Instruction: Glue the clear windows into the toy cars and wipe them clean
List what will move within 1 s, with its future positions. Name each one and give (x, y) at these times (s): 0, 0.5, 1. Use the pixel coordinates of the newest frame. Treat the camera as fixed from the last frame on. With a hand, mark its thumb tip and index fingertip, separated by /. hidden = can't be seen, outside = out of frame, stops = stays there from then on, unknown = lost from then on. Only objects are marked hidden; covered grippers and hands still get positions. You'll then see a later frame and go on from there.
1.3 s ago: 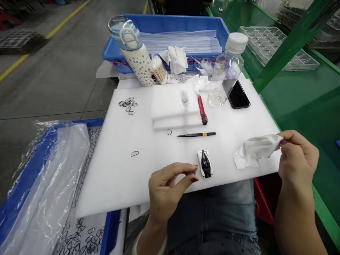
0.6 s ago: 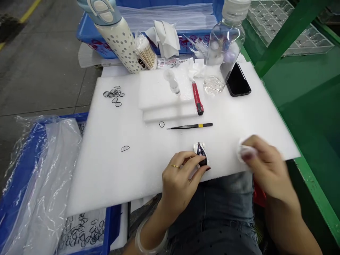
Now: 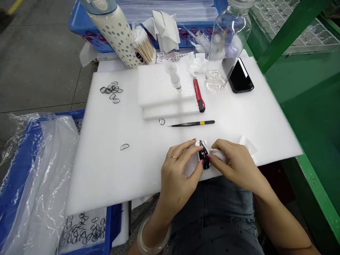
white wiping cloth: (244, 147) (244, 147) (229, 152)
right hand: (208, 154)/(215, 158) (224, 158)/(220, 158) (220, 163)/(215, 160)

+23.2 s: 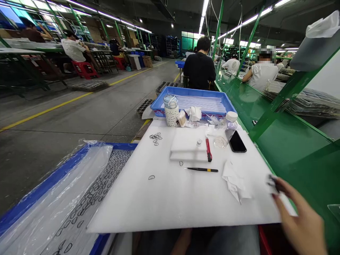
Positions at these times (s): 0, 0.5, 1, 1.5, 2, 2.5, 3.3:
black and white toy car: (274, 185) (190, 203) (193, 203) (198, 211) (205, 200) stops
glue syringe: (199, 144) (199, 144) (198, 148) (216, 148) (230, 187) (230, 182) (232, 187)
right hand: (259, 197)/(257, 178) (211, 174)/(207, 163) (197, 149)/(196, 149) (208, 152)/(204, 153) (219, 182)/(216, 192) (250, 170)/(229, 195) (252, 175)/(229, 198)

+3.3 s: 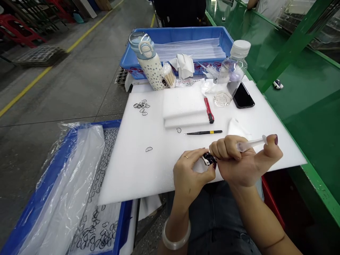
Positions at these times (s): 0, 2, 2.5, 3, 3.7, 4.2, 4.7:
white wiping cloth: (237, 128) hidden (305, 87) (244, 50) (280, 101) outside (238, 55)
glue syringe: (244, 146) (196, 95) stops
clear plastic bottle with white cap: (231, 74) (231, 74) (231, 74) (233, 80) (324, 52) (286, 64) (236, 82)
black-edged clear window piece: hidden hidden hidden hidden (160, 148) (154, 155) (153, 155)
left hand: (207, 164)/(211, 152) (97, 214)/(93, 216) unknown

